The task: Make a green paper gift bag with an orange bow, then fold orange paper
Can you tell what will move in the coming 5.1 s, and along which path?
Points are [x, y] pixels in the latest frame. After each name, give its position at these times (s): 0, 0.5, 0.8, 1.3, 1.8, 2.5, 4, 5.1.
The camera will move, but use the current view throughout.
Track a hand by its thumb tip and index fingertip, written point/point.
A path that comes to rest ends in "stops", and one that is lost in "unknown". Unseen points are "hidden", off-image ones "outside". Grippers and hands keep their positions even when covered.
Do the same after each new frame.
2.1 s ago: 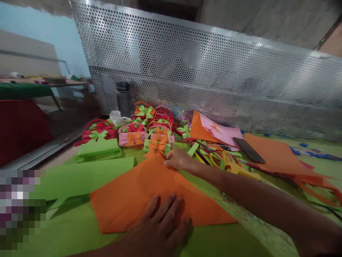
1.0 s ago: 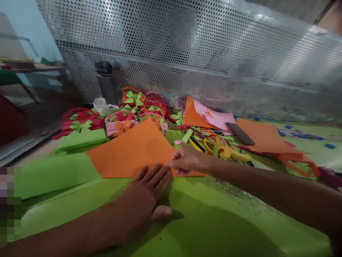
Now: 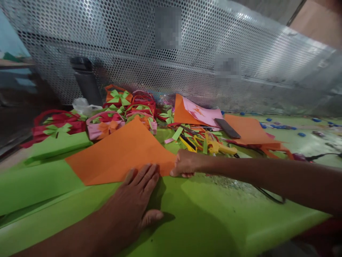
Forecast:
orange paper sheet with pointed corner: [126, 153] [126, 153] [127, 153] [134, 155] [153, 155] [158, 151] [154, 161] [154, 159]
left hand: [161, 218]/[161, 173] [160, 217]/[162, 173] [159, 217]/[162, 173] [160, 222]/[165, 177] [172, 177]/[179, 175] [180, 188]/[171, 189] [120, 182]/[105, 185] [136, 144]/[129, 147]
right hand: [174, 176]/[182, 176] [195, 174]/[203, 176] [200, 174]/[208, 176] [198, 164]/[206, 169] [189, 180]/[188, 183] [189, 180]/[184, 183] [185, 179]/[185, 182] [183, 175]/[181, 173]

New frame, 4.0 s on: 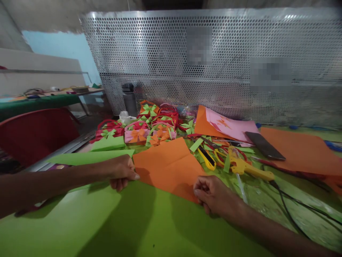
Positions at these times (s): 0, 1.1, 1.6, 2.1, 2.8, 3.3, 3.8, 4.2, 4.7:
orange paper sheet with pointed corner: [168, 168] [168, 167] [183, 154] [169, 197] [163, 211] [160, 178] [164, 183] [164, 181] [170, 183]
left hand: [139, 180]/[128, 180] [155, 150]/[149, 151] unknown
right hand: [198, 194]/[196, 197] [195, 189]/[193, 187] [202, 148]/[202, 149] [186, 184]/[182, 186] [193, 216]/[183, 225] [185, 180]/[189, 190] [191, 191]/[189, 173] [192, 189]/[191, 171] [195, 189]/[195, 173]

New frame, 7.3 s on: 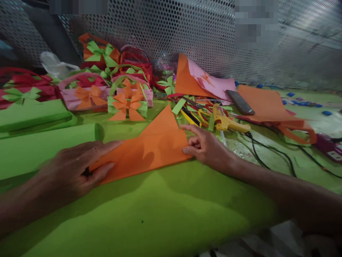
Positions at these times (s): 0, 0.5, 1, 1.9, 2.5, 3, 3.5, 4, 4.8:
left hand: [111, 161]/[122, 140] [109, 160]/[119, 142] [111, 159]/[121, 138] [109, 160]/[112, 132] [106, 174]/[116, 134] [107, 171]/[117, 134] [107, 173]/[118, 136] [104, 174]/[116, 138] [101, 181]/[146, 170]
right hand: [183, 150]/[178, 126] [185, 154]/[180, 128] [183, 152]/[179, 128] [185, 153]/[178, 128] [184, 151]/[179, 130] [184, 153]/[179, 130] [183, 152]/[178, 130] [184, 152]/[179, 128] [186, 166]/[158, 161]

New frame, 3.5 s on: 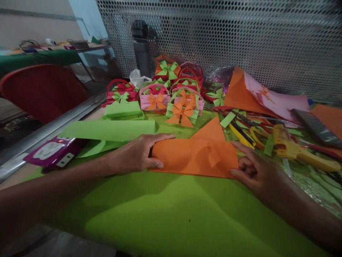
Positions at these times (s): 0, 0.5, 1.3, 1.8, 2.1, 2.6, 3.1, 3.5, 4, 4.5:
left hand: [164, 162]/[175, 134] [162, 163]/[174, 136] [159, 167]/[197, 172] [154, 172]/[193, 173] [155, 173]/[192, 173] [158, 178]/[192, 174] [179, 202]/[194, 176] [204, 230]/[206, 175] [210, 228]/[216, 174] [161, 205]/[176, 166]
right hand: [231, 167]/[229, 142] [232, 167]/[231, 140] [235, 182]/[208, 167] [229, 184]/[204, 172] [230, 184]/[206, 173] [230, 183]/[209, 175] [265, 194]/[233, 178] [271, 198]/[242, 182] [217, 174]/[216, 177] [223, 173]/[222, 179]

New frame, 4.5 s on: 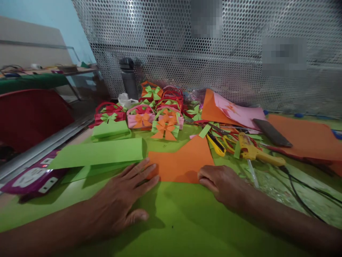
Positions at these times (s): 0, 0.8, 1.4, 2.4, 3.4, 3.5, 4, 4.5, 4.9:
orange paper sheet with pointed corner: [181, 163] [180, 160] [177, 159] [184, 162] [189, 159] [190, 159] [184, 163] [182, 164] [185, 161]
left hand: [147, 219]/[160, 178] [181, 224]/[186, 177] [176, 226]/[185, 175] [173, 221]/[184, 177] [189, 182]/[180, 192] [188, 184]/[180, 191] [166, 182]/[151, 187] [145, 179]/[126, 188] [174, 185]/[168, 178]
right hand: [202, 180]/[202, 185] [201, 177]/[200, 181] [187, 181]/[194, 182] [228, 184]/[241, 189] [199, 194]/[197, 188] [199, 195]/[196, 189] [197, 197]/[194, 190] [198, 193]/[192, 186] [198, 196]/[193, 184]

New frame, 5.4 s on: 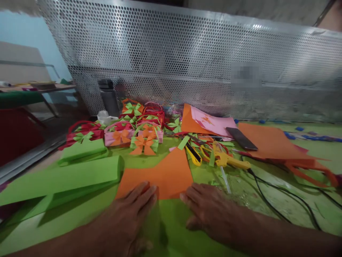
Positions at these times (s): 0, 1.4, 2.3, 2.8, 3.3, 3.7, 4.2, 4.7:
orange paper sheet with pointed corner: [160, 177] [156, 170] [147, 156] [153, 155] [151, 180] [159, 185] stops
yellow and black utility knife: [193, 154] [193, 154] [193, 154] [193, 154] [193, 154] [193, 154] [190, 150] [202, 159]
right hand: [186, 224]/[184, 211] [202, 193]/[193, 193] [183, 172]/[180, 167] [185, 164]/[183, 170] [178, 178]/[181, 181] [179, 185]/[188, 189] [187, 155]/[191, 145] [201, 156]/[195, 151]

